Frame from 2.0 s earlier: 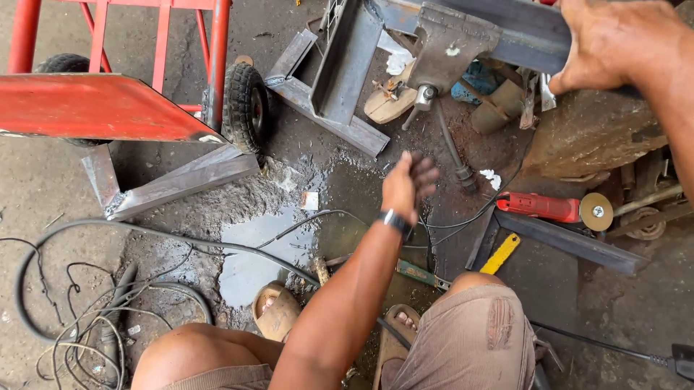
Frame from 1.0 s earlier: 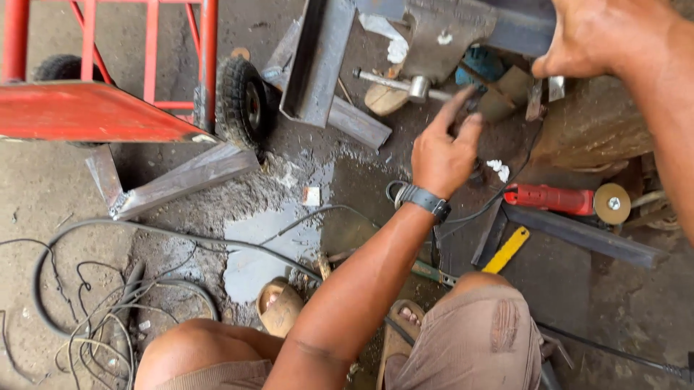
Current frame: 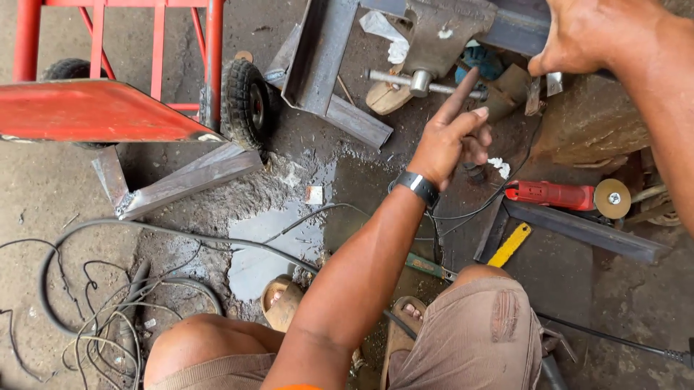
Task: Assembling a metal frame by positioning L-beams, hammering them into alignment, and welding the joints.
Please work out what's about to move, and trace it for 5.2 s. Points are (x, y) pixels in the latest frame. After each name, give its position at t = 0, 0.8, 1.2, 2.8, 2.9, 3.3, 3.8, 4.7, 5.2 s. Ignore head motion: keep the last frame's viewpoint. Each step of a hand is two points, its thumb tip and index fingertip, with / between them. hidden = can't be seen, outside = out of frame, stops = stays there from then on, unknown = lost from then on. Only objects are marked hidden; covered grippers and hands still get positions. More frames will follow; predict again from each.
welding electrode holder with black grip: (551, 358) (551, 358) (551, 358) (551, 358) (551, 358) (551, 358) (551, 358) (551, 358) (540, 375)
steel vise handle bar: (425, 86) (435, 58) (420, 75) (439, 73) hidden hidden hidden hidden hidden
welded steel L-beam frame: (334, 32) (321, 46) (315, 43) hidden (324, 79) hidden hidden hidden hidden
left hand: (480, 114)/(474, 72) (463, 88)/(441, 37) (440, 142)/(444, 133) (450, 118)/(492, 73) (454, 137)/(473, 89) (324, 288)/(338, 264) outside/(359, 380) (336, 378)/(344, 334) (333, 343)/(335, 307)
right hand: (544, 72)/(562, 16) (541, 68)/(562, 42) (544, 68)/(565, 48) unknown

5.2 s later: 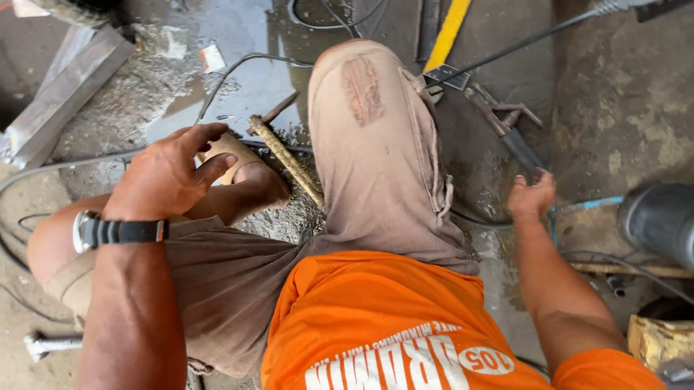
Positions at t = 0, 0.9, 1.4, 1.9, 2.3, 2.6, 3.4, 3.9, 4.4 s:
red angle grinder with yellow disc: outside outside outside outside (493, 15) (487, 10) (479, 25) stops
welding electrode holder with black grip: (507, 132) (489, 102) stops
left hand: (229, 160)/(220, 128) (195, 156)/(185, 131) (180, 179)/(175, 157) (183, 181)/(178, 160) (183, 180)/(178, 162) (184, 179)/(179, 163) (179, 179)/(175, 173) (191, 150)/(184, 127) (185, 93)/(174, 49)
right hand: (522, 177)/(537, 169) (481, 39)/(485, 29) outside unknown

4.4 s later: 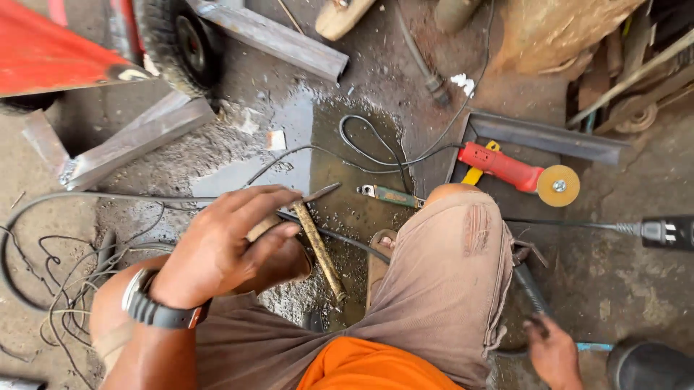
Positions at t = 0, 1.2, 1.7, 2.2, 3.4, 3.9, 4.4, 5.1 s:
welding electrode holder with black grip: (525, 273) (525, 273) (525, 273) (483, 312) outside (368, 67) (193, 200) (162, 230)
thin grey welding rod: hidden (141, 195) (42, 277) (196, 261) outside outside (141, 140) (64, 129)
left hand: (293, 235)/(294, 197) (223, 281)/(246, 245) outside (188, 278)/(198, 270) outside/(3, 225) outside (166, 172)/(203, 189) (135, 205)/(181, 208)
right hand: (532, 324)/(535, 315) (440, 291)/(436, 273) (461, 246)/(459, 245) (500, 277)/(520, 266) (459, 242)/(454, 231) (326, 133)/(298, 34) (312, 193)/(254, 195) (210, 177)/(202, 166)

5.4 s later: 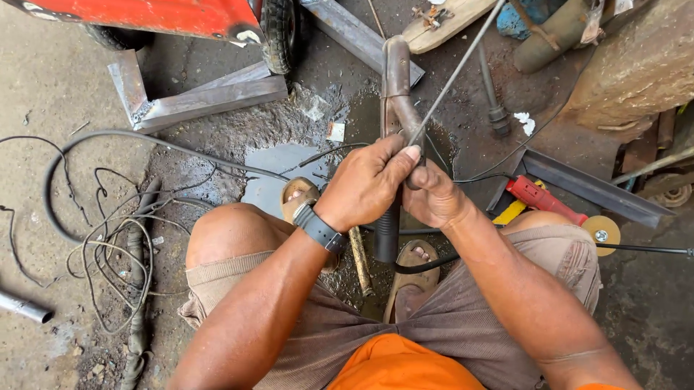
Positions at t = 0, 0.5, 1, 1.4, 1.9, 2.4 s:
welding electrode holder with black grip: (395, 146) (424, 118) (438, 109) (410, 142) (407, 154) (407, 156)
thin grey welding rod: (455, 74) (270, 74) (302, 80) (289, 51) (282, 52) (310, 49)
left hand: (410, 152)/(412, 162) (340, 101)/(354, 98) (415, 124)/(404, 111) (367, 62)/(358, 51) (356, 57)/(346, 48) (380, 60)/(365, 47)
right hand: (417, 177)/(393, 160) (447, 165)/(414, 106) (443, 176)/(418, 110) (436, 181)/(435, 195) (434, 189)/(400, 158) (431, 185)/(397, 156)

